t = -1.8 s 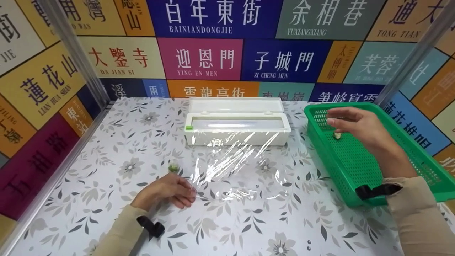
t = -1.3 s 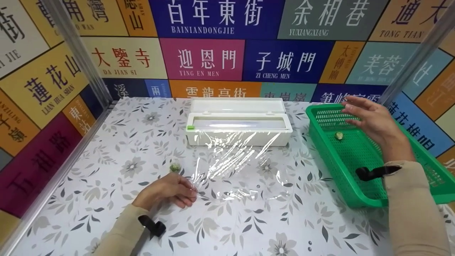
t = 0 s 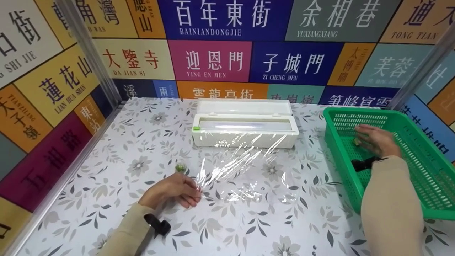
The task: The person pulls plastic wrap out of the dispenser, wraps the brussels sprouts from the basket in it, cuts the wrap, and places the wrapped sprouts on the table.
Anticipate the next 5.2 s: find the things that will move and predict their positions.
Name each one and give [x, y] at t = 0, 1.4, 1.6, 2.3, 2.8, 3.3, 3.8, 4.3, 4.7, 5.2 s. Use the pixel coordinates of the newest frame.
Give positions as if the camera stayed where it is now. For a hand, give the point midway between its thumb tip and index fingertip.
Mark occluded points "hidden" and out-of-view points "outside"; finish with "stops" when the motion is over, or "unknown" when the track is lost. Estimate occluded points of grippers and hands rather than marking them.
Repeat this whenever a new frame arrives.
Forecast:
brussels sprout: [358, 142] hidden hidden [350, 95] [315, 102] [287, 122] [261, 149] [244, 173] [244, 183] [245, 188]
right hand: [361, 123] [368, 122] [367, 112] [357, 87] [321, 94] [293, 114] [266, 142] [248, 167] [247, 177] [247, 181]

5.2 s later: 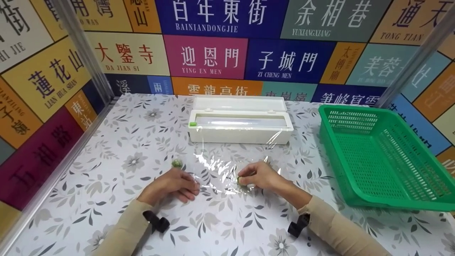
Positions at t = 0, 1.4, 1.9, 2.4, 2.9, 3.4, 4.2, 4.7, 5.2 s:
clear plastic wrap sheet: [235, 167] [239, 168] [238, 167] [239, 167] [239, 166] [240, 166] [239, 163] [239, 162] [240, 159]
left hand: [203, 184] [201, 190] [201, 186] [201, 187] [204, 185] [203, 181] [202, 180] [201, 174] [235, 179]
right hand: [244, 175] [282, 193] [284, 186] [286, 192] [287, 187] [287, 185] [287, 182] [284, 179] [258, 176]

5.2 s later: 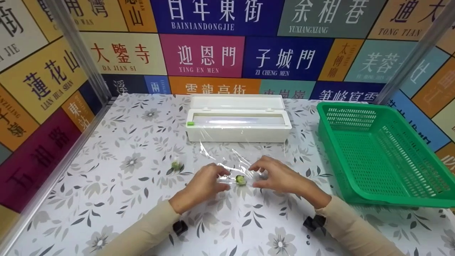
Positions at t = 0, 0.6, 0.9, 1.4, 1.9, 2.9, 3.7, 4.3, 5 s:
brussels sprout: [240, 180] [240, 180] [242, 181] [241, 179] [241, 175] [241, 170] [240, 165] [240, 162] [239, 159]
clear plastic wrap sheet: [238, 159] [239, 156] [239, 156] [239, 155] [239, 153] [239, 150] [239, 147] stops
left hand: [233, 178] [242, 177] [243, 177] [243, 175] [244, 171] [243, 167] [243, 162] [242, 159] [240, 157]
right hand: [256, 174] [248, 179] [248, 179] [249, 176] [248, 173] [248, 166] [247, 164] [248, 160] [246, 158]

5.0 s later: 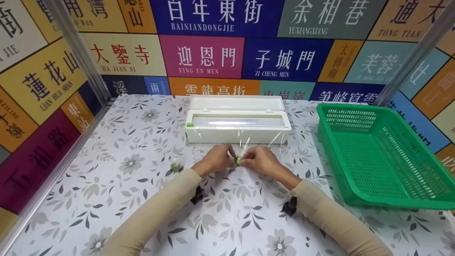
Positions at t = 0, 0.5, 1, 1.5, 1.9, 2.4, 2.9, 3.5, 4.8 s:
brussels sprout: [238, 161] [238, 158] [239, 156] [238, 154] [238, 152] [238, 149] stops
clear plastic wrap sheet: [239, 146] [239, 144] [239, 144] [238, 143] [239, 143] [238, 142] [238, 141] [238, 141] [218, 150]
left hand: [239, 158] [240, 156] [240, 153] [239, 152] [240, 150] [239, 147] [239, 143] [239, 142] [199, 123]
right hand: [246, 159] [244, 156] [244, 153] [244, 150] [245, 149] [245, 147] [244, 145] [246, 143] [237, 120]

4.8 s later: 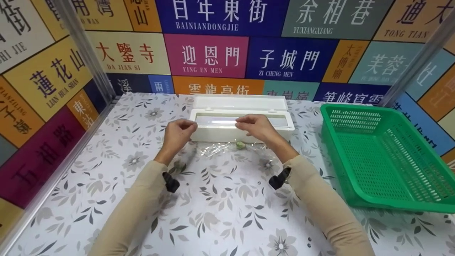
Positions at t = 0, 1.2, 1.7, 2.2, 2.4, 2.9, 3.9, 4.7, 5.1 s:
small green cutter slider: [193, 123] [193, 123] [193, 123] [192, 123] [193, 123] [196, 123] [217, 124] [240, 125] [239, 125]
right hand: [240, 120] [203, 115] [200, 117] [198, 121] [200, 120] [206, 122] [226, 123] [245, 119] [241, 121]

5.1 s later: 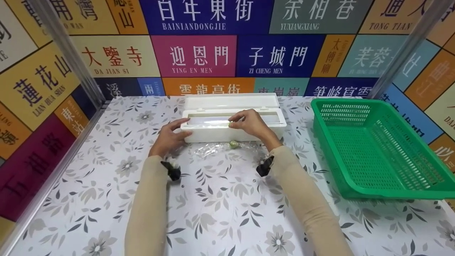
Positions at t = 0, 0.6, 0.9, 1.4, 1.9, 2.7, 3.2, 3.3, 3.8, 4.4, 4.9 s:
small green cutter slider: [231, 124] [238, 124] [260, 123] [260, 123] [263, 123] [274, 123] [277, 123] [278, 123] stops
left hand: [196, 122] [195, 122] [195, 122] [195, 122] [195, 122] [196, 122] [195, 122] [195, 122] [188, 131] [203, 134] [199, 136]
right hand: [233, 120] [243, 120] [268, 118] [263, 115] [266, 117] [281, 111] [284, 111] [285, 112] [289, 119] [278, 129] [277, 132]

